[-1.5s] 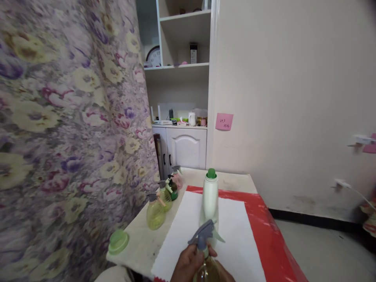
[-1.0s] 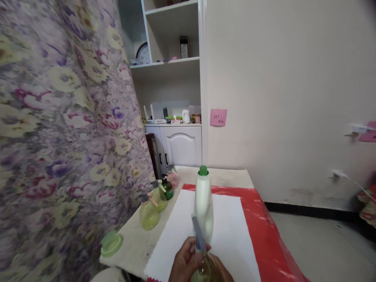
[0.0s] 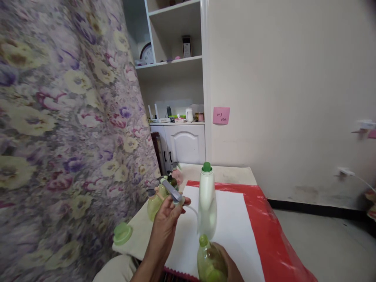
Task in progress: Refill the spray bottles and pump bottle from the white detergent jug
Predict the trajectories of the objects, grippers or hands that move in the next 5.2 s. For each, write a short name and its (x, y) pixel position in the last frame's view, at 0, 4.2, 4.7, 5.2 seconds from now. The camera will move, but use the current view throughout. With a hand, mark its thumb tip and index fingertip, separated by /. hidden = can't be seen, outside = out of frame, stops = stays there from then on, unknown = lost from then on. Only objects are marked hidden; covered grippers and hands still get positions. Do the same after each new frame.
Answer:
yellow-green spray bottle body: (210, 262) (188, 225) (192, 217) (191, 217)
grey spray head with pale green trigger: (173, 192) (175, 216) stops
left hand: (182, 202)/(181, 196) (192, 219)/(195, 212) (196, 212)/(200, 206) (196, 212)/(199, 207)

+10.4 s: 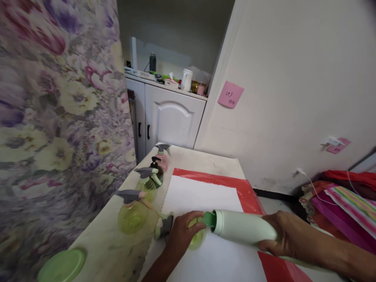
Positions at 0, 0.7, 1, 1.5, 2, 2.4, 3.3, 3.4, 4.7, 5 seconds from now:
white detergent jug with green spout: (243, 228) (243, 228) (243, 228) (243, 227) (243, 226) (243, 227) (243, 226) (243, 226) (210, 188) (210, 187)
right hand: (263, 246)/(267, 242) (262, 245)/(265, 242) (262, 244)/(265, 241) (262, 246)/(266, 242) (263, 245)/(265, 241) (263, 245)/(267, 242) (263, 246)/(266, 241) (263, 245)/(266, 242) (228, 189)/(224, 206) (231, 202)/(228, 201)

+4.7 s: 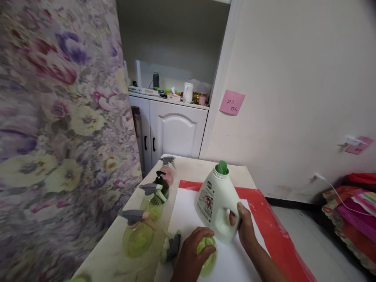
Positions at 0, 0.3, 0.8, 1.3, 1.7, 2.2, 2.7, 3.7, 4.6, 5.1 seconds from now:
yellow-green spray bottle body: (206, 255) (206, 256) (207, 255) (216, 270) outside outside outside outside outside outside
grey spray head with pale green trigger: (173, 247) (173, 247) (173, 247) (173, 248) (181, 246) (209, 240) (238, 248) (247, 267) outside outside
left hand: (212, 248)/(215, 237) (213, 247)/(215, 237) (201, 254)/(202, 233) (158, 261)/(168, 252) (168, 264)/(175, 252) (228, 266)/(212, 239) (254, 263)/(236, 243) outside/(243, 266) outside outside
right hand: (238, 203)/(235, 223) (243, 219)/(240, 217) (202, 270)/(213, 234) outside/(223, 248) outside/(236, 263) outside/(236, 263) outside/(237, 264) outside/(231, 260) outside outside

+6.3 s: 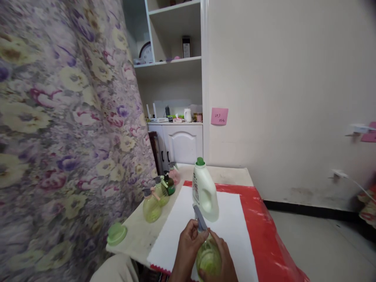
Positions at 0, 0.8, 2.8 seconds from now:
left hand: (210, 231)/(205, 231) (203, 229)/(205, 223) (204, 229)/(210, 227)

